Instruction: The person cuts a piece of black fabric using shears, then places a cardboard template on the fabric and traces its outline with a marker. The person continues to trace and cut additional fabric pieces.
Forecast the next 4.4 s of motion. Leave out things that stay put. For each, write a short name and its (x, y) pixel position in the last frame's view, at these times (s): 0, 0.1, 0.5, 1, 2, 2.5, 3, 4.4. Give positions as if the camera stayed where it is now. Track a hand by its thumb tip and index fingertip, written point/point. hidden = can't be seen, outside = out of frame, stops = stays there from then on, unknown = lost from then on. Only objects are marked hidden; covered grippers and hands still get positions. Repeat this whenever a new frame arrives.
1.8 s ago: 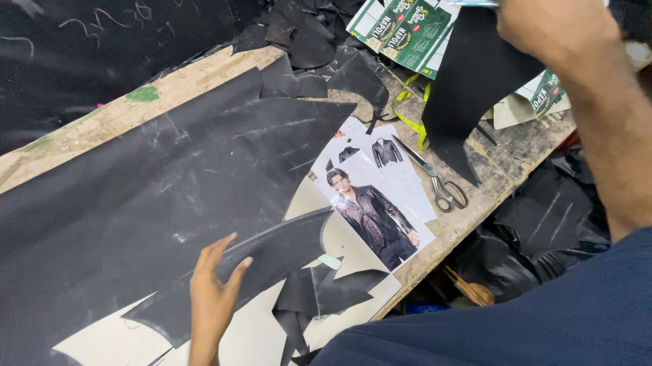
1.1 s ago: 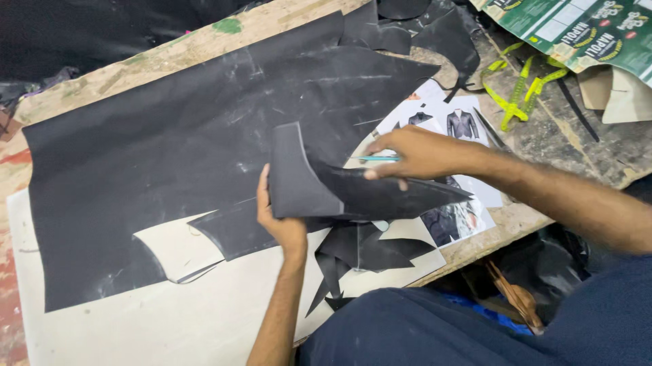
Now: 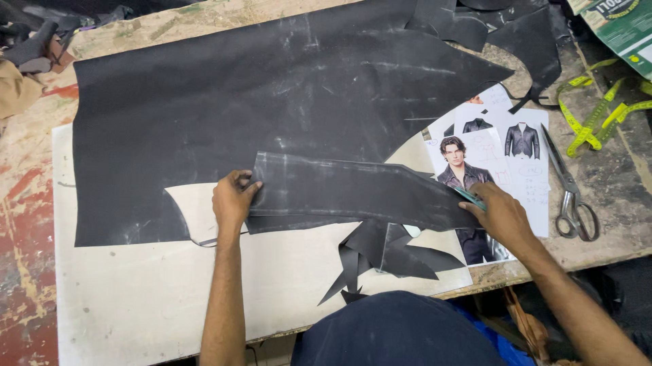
long black fabric panel with chalk lines and a tapered end: (357, 190) (356, 191) (358, 190) (360, 191) (356, 190) (348, 155) (333, 144) (332, 152)
teal utility knife: (470, 197) (469, 199) (468, 203) (475, 192) (467, 204) (490, 158) (451, 130) (440, 164)
left hand: (259, 185)/(248, 176) (258, 185)/(248, 177) (255, 183)/(249, 181) (256, 181)/(250, 183) (272, 185)/(249, 158) (241, 158)/(218, 121) (230, 150)/(204, 122) (246, 170)/(222, 144)
right hand: (460, 207)/(471, 196) (462, 206)/(472, 192) (457, 212)/(467, 198) (465, 198)/(472, 189) (458, 215)/(475, 207) (473, 170)/(481, 163) (437, 141)/(445, 133) (431, 171)/(442, 163)

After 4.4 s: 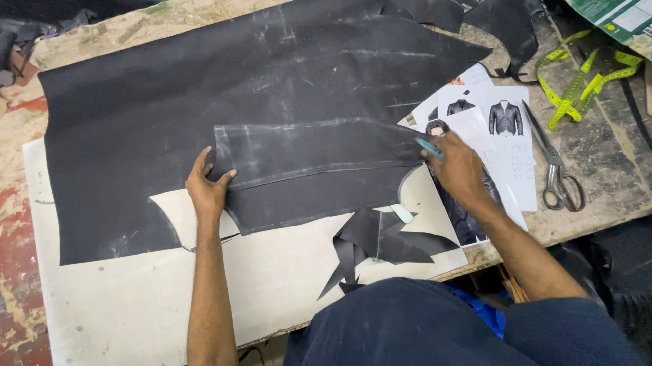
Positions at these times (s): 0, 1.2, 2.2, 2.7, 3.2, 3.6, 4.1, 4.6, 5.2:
teal utility knife: (430, 148) (419, 140) (431, 133) (435, 127) (438, 127) (437, 104) (404, 159) (397, 165) (401, 157)
left hand: (237, 174)/(209, 150) (196, 157)/(185, 141) (213, 188)/(205, 176) (216, 190)/(205, 179) (218, 191)/(208, 181) (212, 175)/(198, 164) (236, 195)/(223, 182) (237, 196)/(226, 188) (232, 195)/(216, 187)
right hand: (422, 156)/(432, 147) (406, 149)/(418, 133) (425, 146)/(436, 129) (427, 141)/(435, 130) (430, 141)/(437, 129) (430, 111)/(435, 101) (396, 169)/(405, 155) (399, 171)/(402, 158) (400, 159)/(406, 148)

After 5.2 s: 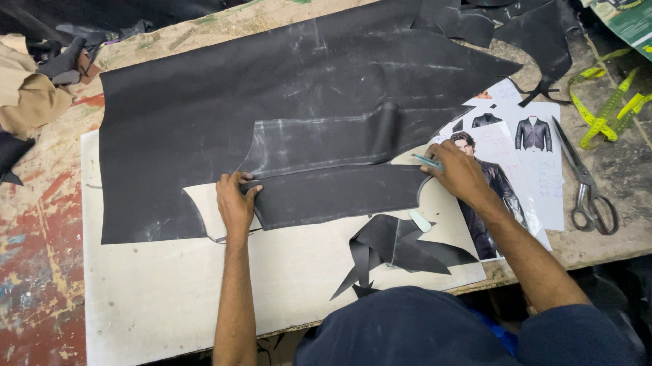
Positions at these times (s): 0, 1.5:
teal utility knife: (428, 162) (458, 138)
left hand: (260, 185)/(246, 177) (257, 165)/(248, 161)
right hand: (427, 163)/(433, 153) (445, 151)/(454, 140)

